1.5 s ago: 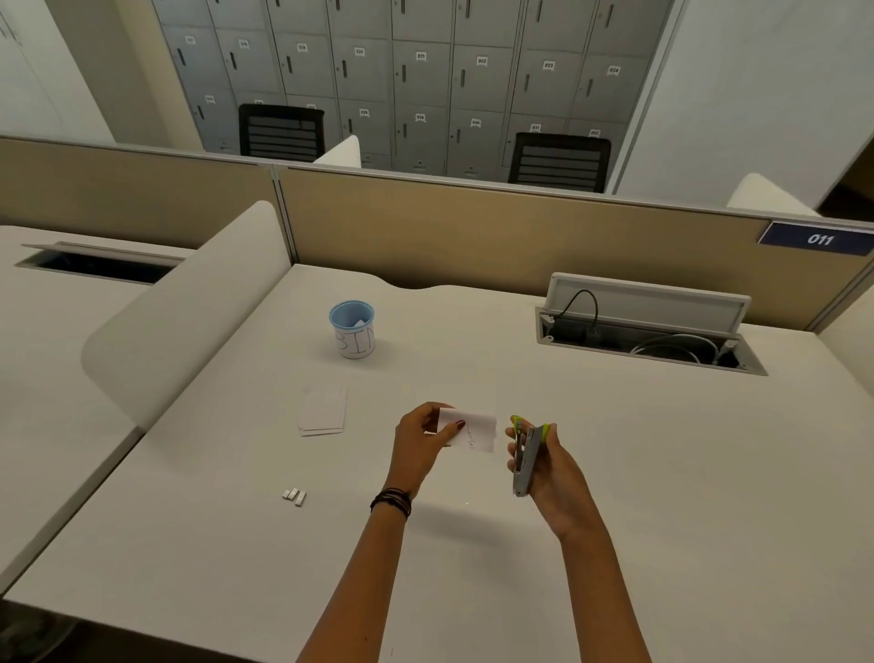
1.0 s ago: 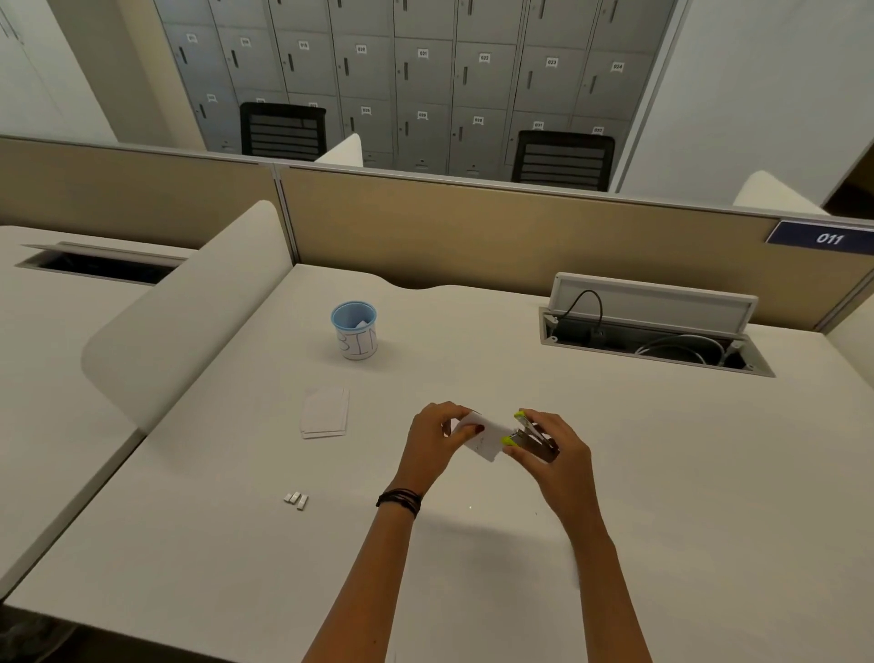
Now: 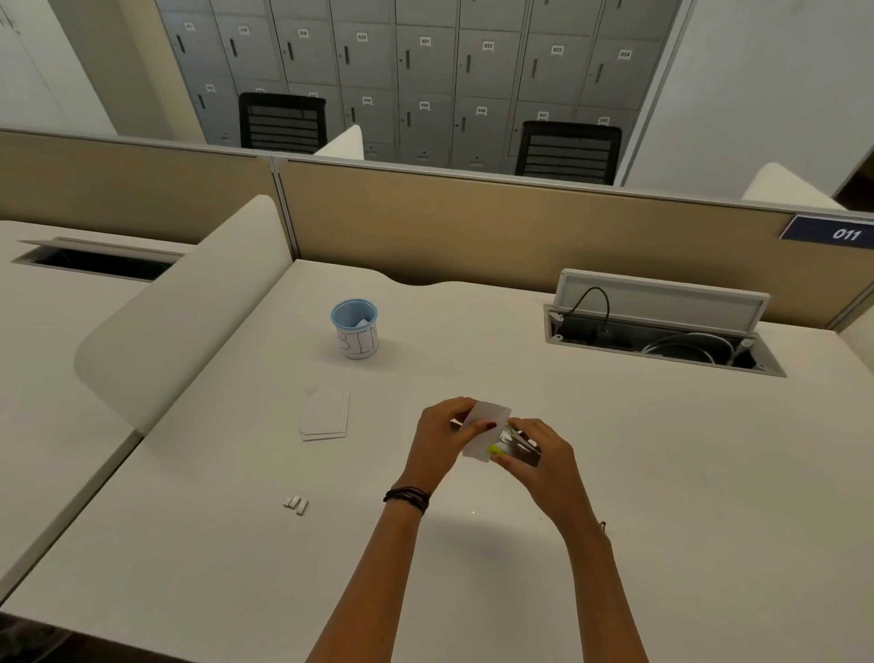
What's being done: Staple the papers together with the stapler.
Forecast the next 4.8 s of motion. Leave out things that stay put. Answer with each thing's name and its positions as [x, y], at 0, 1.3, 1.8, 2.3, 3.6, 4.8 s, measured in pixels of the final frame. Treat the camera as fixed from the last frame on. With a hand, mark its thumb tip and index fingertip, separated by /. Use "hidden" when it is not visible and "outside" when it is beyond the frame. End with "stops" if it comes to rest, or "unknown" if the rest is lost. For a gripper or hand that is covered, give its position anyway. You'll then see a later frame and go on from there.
small folded white papers: [485, 429] [494, 437] [492, 417] [484, 429] [480, 456] [478, 446]
metal stapler with green tips: [516, 443] [513, 470] [517, 459] [533, 478] [527, 549] [527, 549]
left hand: [488, 418]/[488, 413] [492, 416]/[496, 413] [475, 406]/[482, 406] [467, 424]/[471, 423] [469, 441]/[479, 423] [466, 436]/[467, 428]
right hand: [491, 454]/[501, 424] [504, 436]/[493, 435] [523, 429]/[505, 427] [526, 458]/[523, 453] [502, 458]/[501, 437] [493, 462]/[490, 444]

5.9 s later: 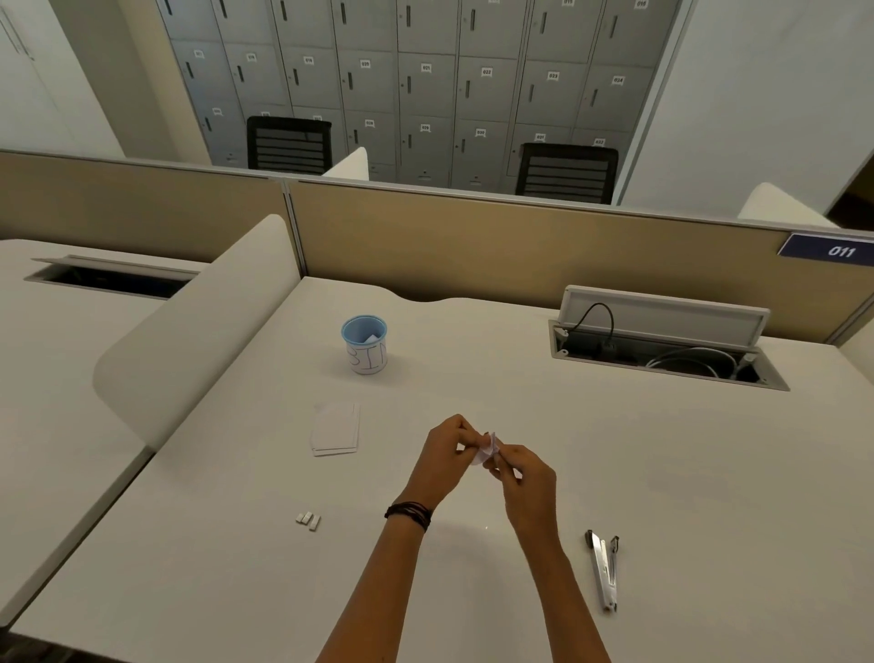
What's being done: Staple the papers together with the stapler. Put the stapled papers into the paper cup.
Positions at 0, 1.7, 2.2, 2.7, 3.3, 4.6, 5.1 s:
small folded white papers: [486, 450] [369, 322] hidden hidden [368, 339] stops
metal stapler with green tips: [544, 558] [544, 558] [544, 558] [544, 558] [544, 558] [544, 558] [565, 539]
metal stapler with black tips: [604, 569] [604, 569] [604, 569] [604, 569] [604, 569] [604, 569] [597, 547]
left hand: [483, 438]/[491, 442] [390, 319]/[364, 316] [380, 338]/[355, 312] [374, 323]/[361, 302] [395, 366]/[367, 335] [596, 609]/[539, 520] [600, 561]/[553, 507]
right hand: [495, 452]/[485, 442] [372, 317]/[378, 312] [360, 335]/[367, 325] [362, 342]/[365, 338] [455, 383]/[443, 343] [612, 563]/[637, 527] [596, 551]/[614, 532]

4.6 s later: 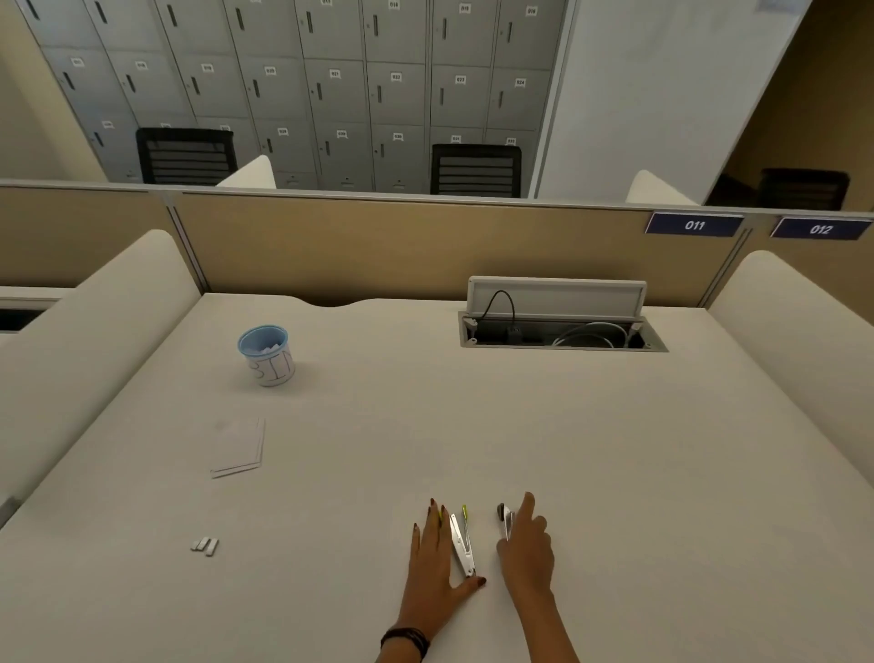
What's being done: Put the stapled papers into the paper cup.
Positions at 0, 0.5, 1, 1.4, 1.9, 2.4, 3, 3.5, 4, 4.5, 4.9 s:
metal stapler with green tips: [462, 541] [467, 518] [441, 496] [428, 508] stops
metal stapler with black tips: [504, 521] [501, 519] [443, 482] [411, 481] [383, 493] [389, 479] [401, 484] [391, 484] [390, 498] [364, 493] [369, 483]
left hand: [490, 575]/[442, 503] [492, 531]/[456, 488] [428, 467]/[437, 454] [399, 447]/[425, 449] [377, 452]/[398, 472] [384, 439]/[407, 451] [399, 443]/[420, 459] [392, 441]/[412, 453] [386, 454]/[406, 466] [320, 433]/[339, 435] [317, 430]/[338, 424]
right hand: [511, 531]/[532, 493] [494, 522]/[512, 502] [428, 495]/[451, 451] [411, 457]/[414, 458] [386, 461]/[377, 462] [397, 452]/[389, 446] [406, 458]/[402, 460] [398, 451]/[396, 450] [392, 465]/[395, 478] [403, 473]/[400, 489] [411, 457]/[408, 465]

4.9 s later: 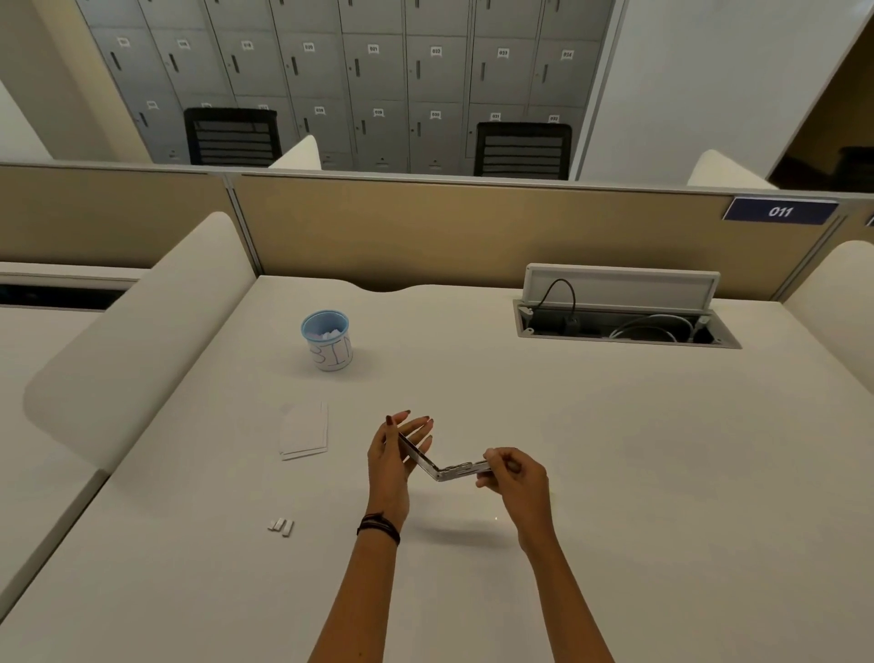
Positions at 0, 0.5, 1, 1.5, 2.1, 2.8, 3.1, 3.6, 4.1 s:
metal stapler with black tips: [442, 474] [441, 480] [446, 462] [471, 464] [473, 491] [467, 481] [471, 480] [463, 486] [466, 485]
left hand: [393, 420]/[413, 414] [391, 427]/[411, 421] [384, 423]/[408, 418] [435, 459]/[452, 468] [478, 470]/[501, 490] [469, 462]/[494, 477] [472, 460]/[496, 474] [466, 462]/[488, 476] [469, 461]/[490, 479]
right hand: [489, 452]/[484, 459] [489, 457]/[482, 466] [505, 450]/[497, 452] [522, 438]/[516, 431] [518, 443]/[506, 435] [543, 440]/[543, 431] [513, 453]/[515, 434] [490, 463]/[497, 419] [483, 461]/[494, 426]

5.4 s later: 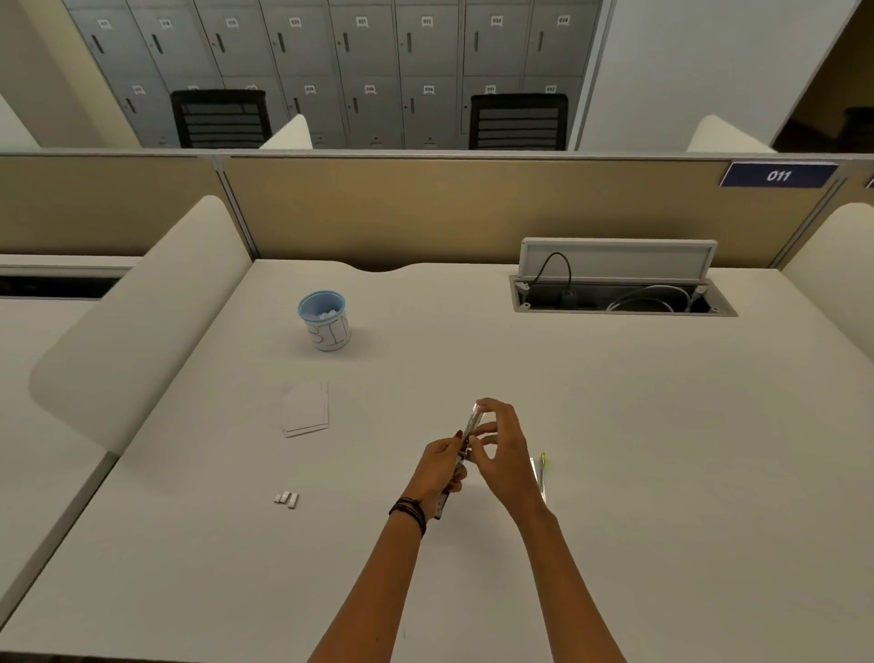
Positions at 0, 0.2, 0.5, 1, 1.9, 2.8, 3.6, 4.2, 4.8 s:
metal stapler with black tips: [459, 458] [456, 457] [454, 457] [442, 460] [276, 493] [276, 494] [377, 461] [381, 464] [377, 459]
small strip of staples: [292, 500] [292, 500] [292, 500] [292, 500] hidden [300, 450] [377, 438] [384, 441] hidden
left hand: [463, 432]/[477, 451] [459, 432]/[477, 453] [455, 439]/[474, 453] [451, 437]/[464, 446] [277, 469]/[297, 460] [275, 471]/[299, 467] [376, 440]/[396, 450] [380, 440]/[400, 452] [377, 435]/[399, 442]
right hand: [475, 438]/[474, 403] [465, 444]/[469, 403] [459, 446]/[465, 404] [463, 434]/[455, 432] [322, 497]/[318, 489] [305, 452]/[314, 424] [379, 438]/[392, 403] [384, 439]/[397, 401] [390, 421]/[389, 400]

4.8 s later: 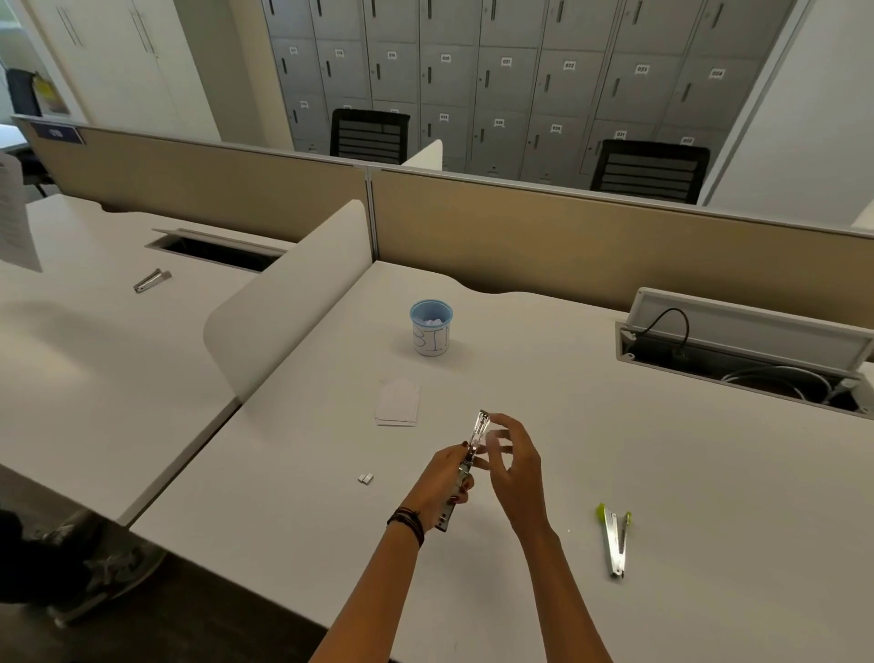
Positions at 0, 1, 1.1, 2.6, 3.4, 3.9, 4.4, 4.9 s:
metal stapler with black tips: [464, 468] [489, 494] [490, 496] [506, 492] [525, 487] [538, 471] [536, 454] [540, 454]
left hand: [470, 445]/[488, 457] [504, 473]/[516, 493] [501, 481]/[519, 496] [519, 472]/[529, 486] [517, 477]/[529, 490] [516, 462]/[524, 470] [522, 451]/[536, 466] [526, 450]/[538, 469]
right hand: [487, 435]/[488, 415] [508, 461]/[509, 459] [506, 464]/[508, 463] [522, 469]/[520, 450] [546, 466]/[560, 454] [538, 463]/[547, 451] [551, 445]/[548, 433] [560, 433]/[546, 434]

